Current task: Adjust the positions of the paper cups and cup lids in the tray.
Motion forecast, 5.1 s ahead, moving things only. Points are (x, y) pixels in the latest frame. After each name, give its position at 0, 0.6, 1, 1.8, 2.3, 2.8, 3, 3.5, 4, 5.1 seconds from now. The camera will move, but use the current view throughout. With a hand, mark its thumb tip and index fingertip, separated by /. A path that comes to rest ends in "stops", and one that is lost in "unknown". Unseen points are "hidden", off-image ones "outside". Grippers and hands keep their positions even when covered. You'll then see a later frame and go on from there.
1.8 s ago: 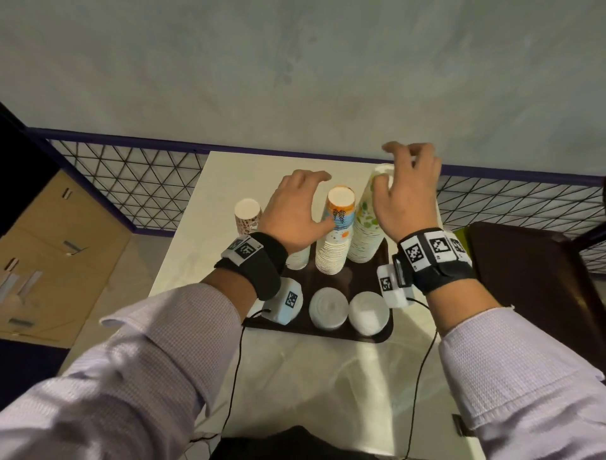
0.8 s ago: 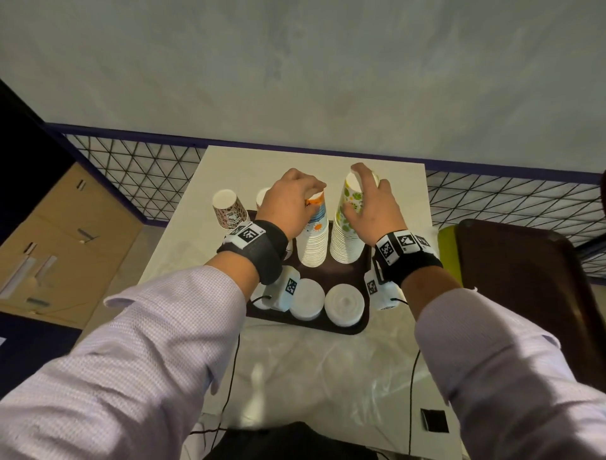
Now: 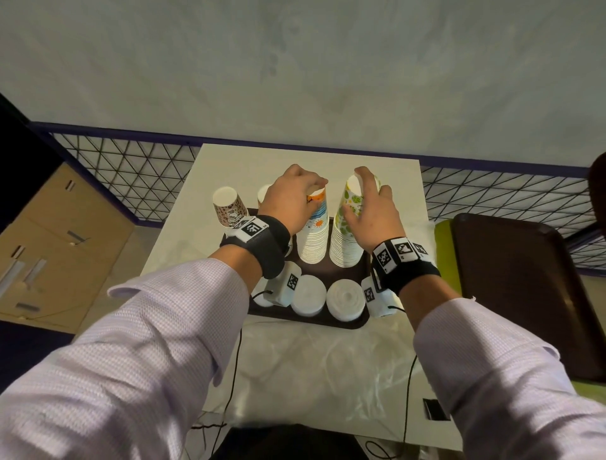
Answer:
stack of white cup lids: (346, 300) (346, 300) (346, 300) (346, 300) (345, 298) (344, 291) (344, 286) stops
stack of white cup lids: (309, 295) (309, 295) (309, 295) (309, 295) (308, 294) (306, 285) (306, 282) (307, 280) (308, 279) (303, 276)
left hand: (317, 200)/(323, 179) (317, 199)/(324, 178) (318, 199)/(324, 178) (313, 304)/(317, 293) (306, 321)/(314, 302) (306, 324)/(313, 294) (306, 320)/(313, 290) (306, 312)/(310, 281) (307, 306)/(311, 282) (232, 296)/(230, 276)
right hand: (346, 207)/(358, 170) (345, 209)/(358, 172) (343, 208)/(357, 170) (362, 306)/(365, 283) (341, 319)/(342, 299) (343, 311)/(341, 291) (343, 307)/(341, 287) (342, 303)/(341, 286) (342, 309)/(340, 291) (274, 308)/(273, 287)

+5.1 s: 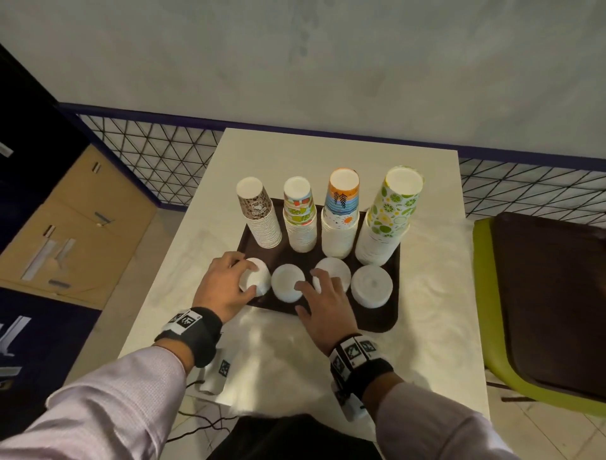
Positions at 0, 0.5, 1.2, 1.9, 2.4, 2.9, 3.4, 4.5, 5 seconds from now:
stack of white cup lids: (288, 283) (284, 278) (293, 265) (292, 264) (289, 263) (281, 261) stops
stack of small white cup lids: (254, 277) (254, 274) (258, 268) (260, 259) (257, 257) stops
left hand: (253, 291)/(252, 271) (249, 291)/(252, 276) (255, 285)/(257, 270) (257, 272)/(259, 258) (261, 274)/(254, 253) (267, 220)/(247, 188) (268, 216)/(251, 191) (266, 218)/(251, 189) (254, 248)/(239, 239)
right hand: (297, 308)/(297, 285) (283, 303)/(286, 284) (293, 287)/(295, 264) (293, 295)/(293, 269) (288, 291)/(293, 263) (285, 200)/(274, 161) (298, 221)/(283, 187) (290, 219)/(271, 173) (283, 262)/(284, 247)

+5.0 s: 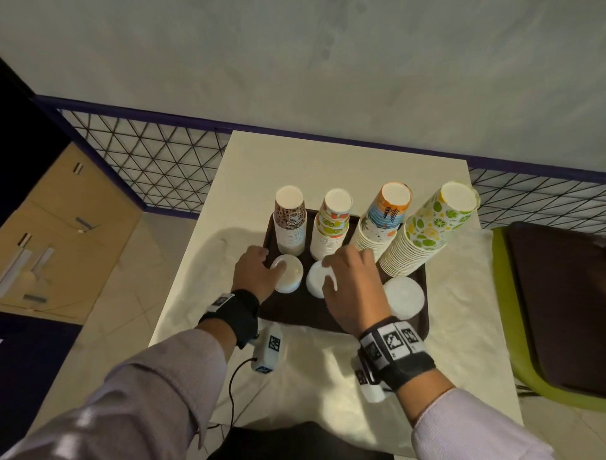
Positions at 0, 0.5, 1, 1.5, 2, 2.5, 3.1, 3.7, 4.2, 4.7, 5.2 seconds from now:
orange and blue paper cup stack: (380, 226) (380, 226) (380, 226) (380, 226) (380, 226) (380, 226) (380, 226) (380, 226) (408, 224) (398, 226) (398, 226)
stack of white cup lids: (367, 277) (367, 277) (367, 277) (367, 277) (367, 277) (367, 289) (361, 287) stops
left hand: (285, 262)/(265, 251) (283, 273)/(271, 266) (281, 273)/(270, 266) (298, 280)/(271, 258) (293, 290)/(283, 255) (315, 301)/(310, 271) (327, 311)/(331, 277) (355, 249)/(344, 221) (415, 228)/(401, 172) (398, 223)/(396, 177) (408, 221)/(401, 172)
right hand: (329, 279)/(328, 263) (323, 305)/(322, 285) (323, 308)/(320, 283) (327, 310)/(326, 285) (327, 310)/(323, 283) (345, 308)/(345, 287) (351, 320)/(352, 291) (433, 264)/(463, 240) (415, 233)/(454, 199) (424, 238)/(452, 206) (426, 249)/(453, 209)

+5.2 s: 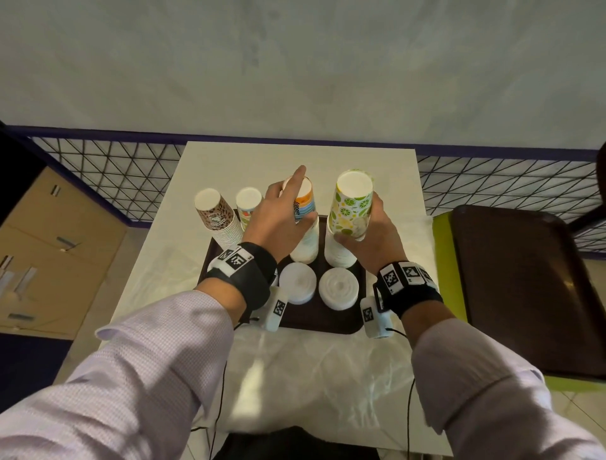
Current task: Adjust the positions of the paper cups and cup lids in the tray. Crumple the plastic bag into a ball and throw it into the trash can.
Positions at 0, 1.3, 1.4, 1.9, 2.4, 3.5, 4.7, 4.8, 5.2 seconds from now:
large clear plastic bag: (348, 362) (384, 322) (385, 322) (393, 317) (415, 312) (382, 328) (369, 338) (366, 337) (350, 361)
left hand: (311, 212)/(299, 166) (345, 375)/(364, 352) (344, 374)/(364, 347) (343, 379)/(356, 345) (362, 359)/(357, 349) (382, 333)/(405, 296) (365, 344)/(365, 338) (355, 343)/(358, 337) (342, 349)/(348, 336)
right hand: (337, 238)/(361, 197) (428, 306)/(433, 316) (430, 302)/(437, 312) (448, 291)/(447, 299) (447, 359)/(456, 361) (425, 344)/(417, 318) unknown

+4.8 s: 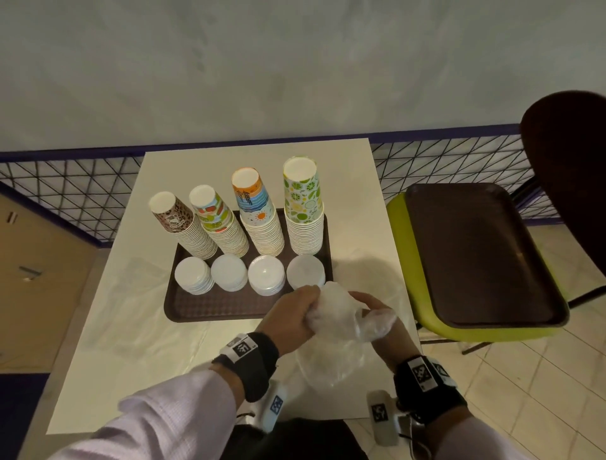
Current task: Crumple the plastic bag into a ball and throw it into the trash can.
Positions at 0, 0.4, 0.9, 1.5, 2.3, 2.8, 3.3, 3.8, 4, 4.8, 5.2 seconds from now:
large clear plastic bag: (341, 321) (331, 346) (331, 349) (332, 315) (159, 279) (144, 303) (193, 341) (193, 354) (196, 348) (185, 341) (162, 354)
clear plastic bag: (137, 308) (137, 308) (137, 308) (137, 308) (137, 308) (137, 308) (137, 308) (137, 308) (133, 315) (121, 320) (137, 308)
left hand: (318, 321)/(320, 314) (312, 331)/(318, 318) (300, 338)/(305, 323) (320, 306)/(322, 296) (154, 282)/(155, 258) (148, 291)/(148, 280) (143, 362)/(137, 331) (137, 358)/(142, 350) (126, 344)/(127, 345) (34, 314)/(42, 313) (27, 319)/(37, 322)
right hand: (362, 304)/(353, 294) (351, 331)/(363, 305) (388, 325)/(390, 328) (331, 292)/(326, 293) (165, 281)/(165, 270) (139, 337)/(114, 298) (191, 333)/(207, 330) (188, 350)/(212, 336) (198, 344)/(212, 325) (198, 334)/(204, 312) (151, 324)/(159, 314)

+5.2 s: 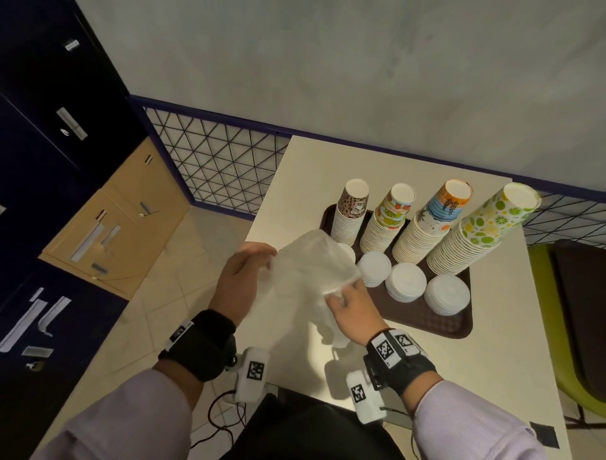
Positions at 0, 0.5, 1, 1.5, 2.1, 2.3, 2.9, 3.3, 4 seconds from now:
large clear plastic bag: (331, 324) (318, 302) (312, 283) (338, 284) (437, 294) (507, 323) outside outside outside
clear plastic bag: (301, 275) (321, 249) (314, 253) (331, 282) (415, 280) (472, 304) (549, 360) (565, 365) outside
left hand: (264, 257)/(275, 263) (316, 283)/(308, 241) (307, 270)/(295, 274) (357, 269)/(349, 247) (466, 259)/(442, 244) (548, 321)/(513, 285) outside outside outside
right hand: (330, 295)/(329, 287) (316, 270)/(317, 256) (330, 261)/(339, 221) (353, 260)/(341, 263) (428, 321)/(415, 290) (497, 340)/(497, 316) outside outside outside

